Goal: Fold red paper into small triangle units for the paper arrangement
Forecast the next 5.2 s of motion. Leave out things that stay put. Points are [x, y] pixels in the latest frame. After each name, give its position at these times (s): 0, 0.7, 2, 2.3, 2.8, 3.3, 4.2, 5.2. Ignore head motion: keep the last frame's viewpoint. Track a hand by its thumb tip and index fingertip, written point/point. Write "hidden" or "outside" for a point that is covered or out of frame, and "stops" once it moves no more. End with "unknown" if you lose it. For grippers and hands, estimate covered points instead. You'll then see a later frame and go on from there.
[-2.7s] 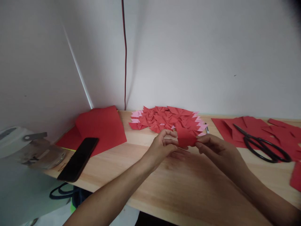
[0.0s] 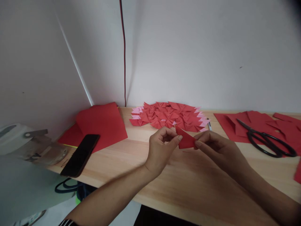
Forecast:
red paper triangle: [185, 139] [185, 140] [182, 141] [182, 141] [189, 148] [195, 149] [193, 150] [193, 143]
left hand: [182, 137]/[176, 138] [182, 135]/[181, 135] [178, 133]/[177, 140] [178, 133]/[176, 140] [185, 139]/[183, 144] [193, 151]/[191, 153] [188, 154]/[183, 160] [189, 150]/[185, 158]
right hand: [195, 143]/[199, 148] [196, 142]/[200, 147] [191, 144]/[192, 148] [192, 146]/[197, 153] [193, 143]/[193, 148] [193, 142]/[200, 151] [192, 142]/[199, 152] [191, 153]/[188, 156]

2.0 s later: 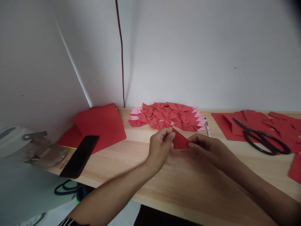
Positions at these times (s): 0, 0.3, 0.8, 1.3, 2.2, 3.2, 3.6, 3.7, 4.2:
red paper triangle: [179, 141] [179, 141] [186, 147] [192, 148] [190, 150] [190, 143] [187, 140] [185, 139] [183, 134]
left hand: [175, 133]/[175, 140] [175, 133]/[174, 140] [182, 138]/[180, 143] [190, 150]/[189, 152] [185, 154]/[180, 160] [186, 150]/[183, 157] [184, 146]/[181, 154] [184, 144]/[180, 152] [180, 138]/[177, 146]
right hand: [189, 143]/[189, 148] [189, 145]/[194, 152] [190, 142]/[191, 148] [190, 141]/[197, 150] [189, 142]/[196, 151] [188, 152]/[185, 155] [191, 147]/[199, 153] [193, 147]/[202, 154] [198, 139]/[203, 149]

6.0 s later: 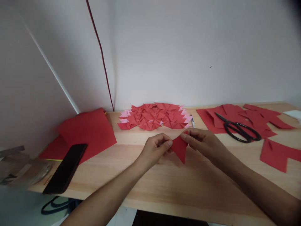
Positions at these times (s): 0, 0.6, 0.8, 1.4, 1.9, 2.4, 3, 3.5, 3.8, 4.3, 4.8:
red paper triangle: [180, 147] [173, 143] [171, 143] [172, 152] [171, 154] [170, 151] [178, 148] [175, 144] [173, 142] [178, 145] [174, 145]
left hand: [174, 143]/[172, 147] [168, 139]/[166, 142] [166, 138]/[165, 141] [172, 144]/[169, 147] [169, 146]/[169, 149] [165, 144]/[167, 146] [173, 151]/[176, 143] [181, 166]/[179, 145] [179, 165]/[179, 145] [181, 167]/[177, 144] [173, 170]/[172, 147]
right hand: [182, 136]/[184, 145] [181, 133]/[184, 143] [182, 133]/[186, 144] [177, 143]/[177, 148] [174, 145]/[177, 151] [177, 145]/[181, 152] [183, 142]/[185, 148] [181, 151]/[171, 143] [178, 160]/[173, 147] [180, 166]/[180, 150] [178, 165]/[180, 150]

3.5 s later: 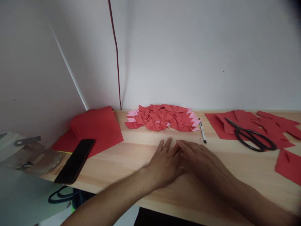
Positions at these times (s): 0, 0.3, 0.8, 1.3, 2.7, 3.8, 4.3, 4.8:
left hand: [188, 169]/[187, 148] [186, 168]/[186, 148] [189, 169]/[185, 147] [180, 172]/[179, 149] [174, 159]/[173, 160] [173, 162]/[171, 165] [172, 159]/[171, 161] [175, 165]/[173, 163]
right hand: [189, 154]/[178, 145] [186, 162]/[180, 149] [188, 169]/[187, 152] [186, 168]/[187, 153] [178, 142]/[184, 143] [176, 144]/[181, 141] [178, 138]/[182, 140] [178, 139]/[183, 140]

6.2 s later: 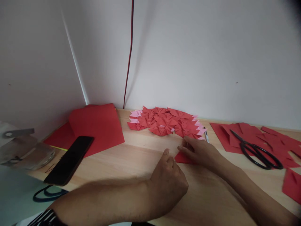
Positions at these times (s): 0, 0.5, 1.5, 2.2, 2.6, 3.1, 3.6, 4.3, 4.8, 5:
left hand: [177, 173]/[175, 172] [178, 175]/[177, 171] [176, 176]/[175, 176] [177, 172]/[176, 173] [182, 172]/[178, 176] [178, 163]/[177, 158] [179, 163]/[181, 154] [180, 163]/[178, 156] [178, 164]/[178, 158] [178, 164]/[180, 156]
right hand: [182, 148]/[187, 150] [177, 155]/[182, 157] [180, 155]/[181, 154] [184, 150]/[185, 151] [183, 148]/[185, 150] [184, 142]/[183, 146] [195, 159]/[179, 151] [214, 179]/[197, 166] [183, 176]/[175, 155] [183, 174]/[177, 153]

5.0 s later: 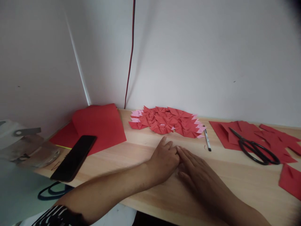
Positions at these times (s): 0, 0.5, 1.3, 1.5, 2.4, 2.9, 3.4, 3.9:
right hand: [183, 170]/[177, 150] [184, 172]/[183, 150] [201, 181]/[199, 159] [197, 178]/[195, 156] [186, 179]/[187, 157] [189, 179]/[189, 158] [189, 179]/[187, 157] [182, 175]/[180, 153]

